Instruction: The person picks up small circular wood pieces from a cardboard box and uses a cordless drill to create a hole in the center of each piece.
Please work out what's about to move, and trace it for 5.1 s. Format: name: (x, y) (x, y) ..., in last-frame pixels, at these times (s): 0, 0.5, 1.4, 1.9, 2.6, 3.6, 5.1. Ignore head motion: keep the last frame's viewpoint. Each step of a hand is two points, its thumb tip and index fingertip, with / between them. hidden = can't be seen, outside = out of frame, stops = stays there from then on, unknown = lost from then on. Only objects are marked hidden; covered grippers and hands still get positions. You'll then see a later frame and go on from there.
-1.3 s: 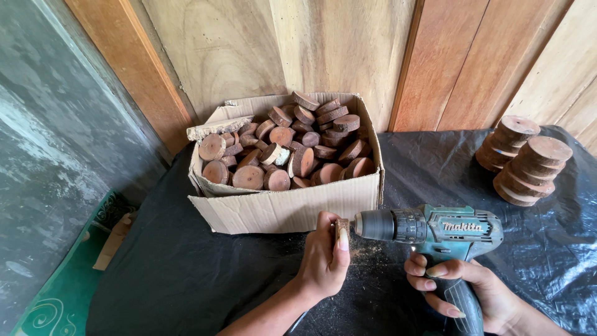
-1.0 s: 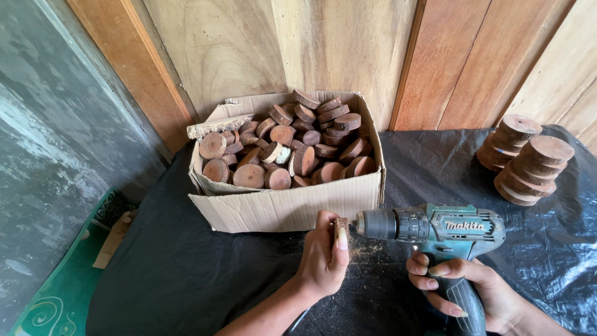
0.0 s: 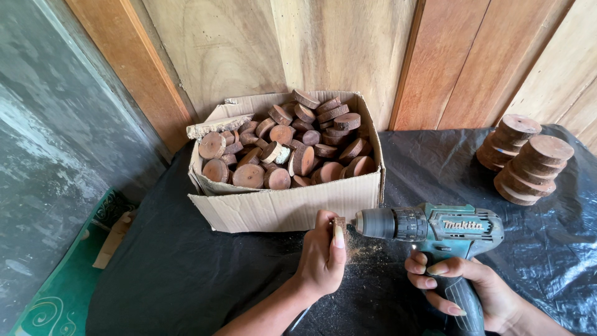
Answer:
teal Makita cordless drill: (449, 243) (452, 242) (437, 241) (433, 240) (425, 242) stops
pale round wood slice: (339, 233) (336, 231) (326, 230) (350, 243) (339, 234) (351, 249) (373, 241)
left hand: (340, 232)/(342, 234) (335, 229)/(339, 232) (313, 214)/(328, 223) (376, 251)/(350, 224) (360, 232)/(343, 208) (372, 254)/(356, 224) (357, 256)/(367, 241)
right hand: (437, 272)/(423, 265) (440, 270)/(426, 264) (432, 265)/(409, 263) (421, 252)/(402, 255) (419, 249)/(424, 262) (363, 240)/(354, 229) (374, 268)/(363, 222)

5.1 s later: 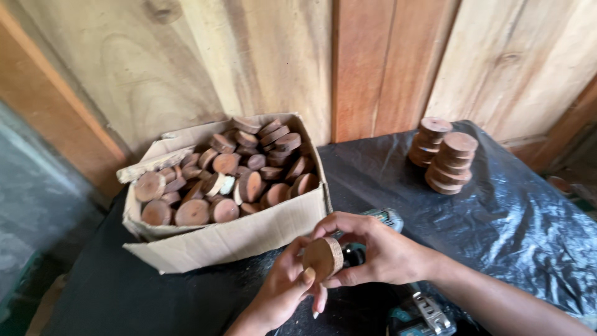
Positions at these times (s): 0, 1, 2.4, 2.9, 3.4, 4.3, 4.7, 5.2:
pale round wood slice: (322, 259) (441, 215) (470, 208) stops
reddish round wood slice: (250, 187) (250, 187) (250, 187) (250, 187) (249, 186) (252, 166) (289, 233) (300, 238)
left hand: (311, 275)/(321, 256) (236, 240)/(274, 252) (297, 244)/(289, 265) (287, 230)/(276, 247) (254, 193)/(244, 164) (273, 193)/(247, 152) (309, 253)/(286, 206) (316, 259)/(299, 219)
right hand: (327, 284)/(312, 240) (428, 229)/(436, 206) (373, 253)/(414, 255) (375, 252)/(406, 259) (381, 257)/(387, 255) (377, 256)/(409, 256) (376, 257)/(406, 264) (381, 263)/(388, 274)

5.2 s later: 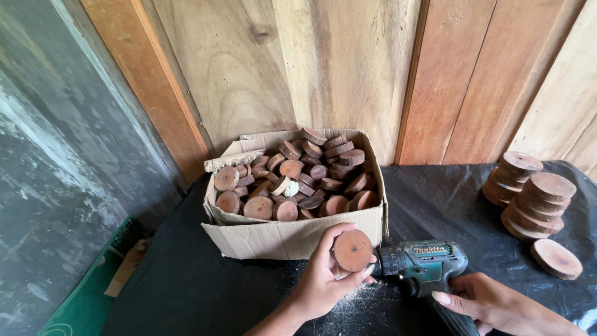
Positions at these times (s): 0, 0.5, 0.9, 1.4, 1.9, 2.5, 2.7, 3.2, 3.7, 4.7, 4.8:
teal Makita cordless drill: (428, 271) (428, 271) (431, 272) (428, 278) (450, 270) (553, 275) (545, 271) (514, 287) (469, 272) (464, 272) (464, 273)
reddish round wood slice: (353, 250) (347, 251) (350, 250) (339, 247) (332, 255) (330, 252) (332, 252) (334, 254) (343, 259) (349, 259) (349, 258)
left hand: (367, 275)/(355, 231) (362, 277)/(352, 230) (329, 246)/(345, 214) (331, 247)/(345, 235) (311, 234)/(351, 235) (311, 232)/(351, 243) (311, 234)/(353, 250) (320, 243)/(353, 240) (329, 252)/(361, 247) (334, 250)/(364, 237) (335, 248)/(364, 241)
right hand: (435, 297)/(441, 310) (436, 313)/(444, 315) (435, 307)/(430, 302) (426, 306)/(426, 302) (453, 300)/(448, 295) (571, 298)/(497, 272) (542, 299)/(494, 268) (502, 319)/(458, 284) (460, 287)/(434, 284) (459, 285)/(431, 289) (460, 286)/(431, 289)

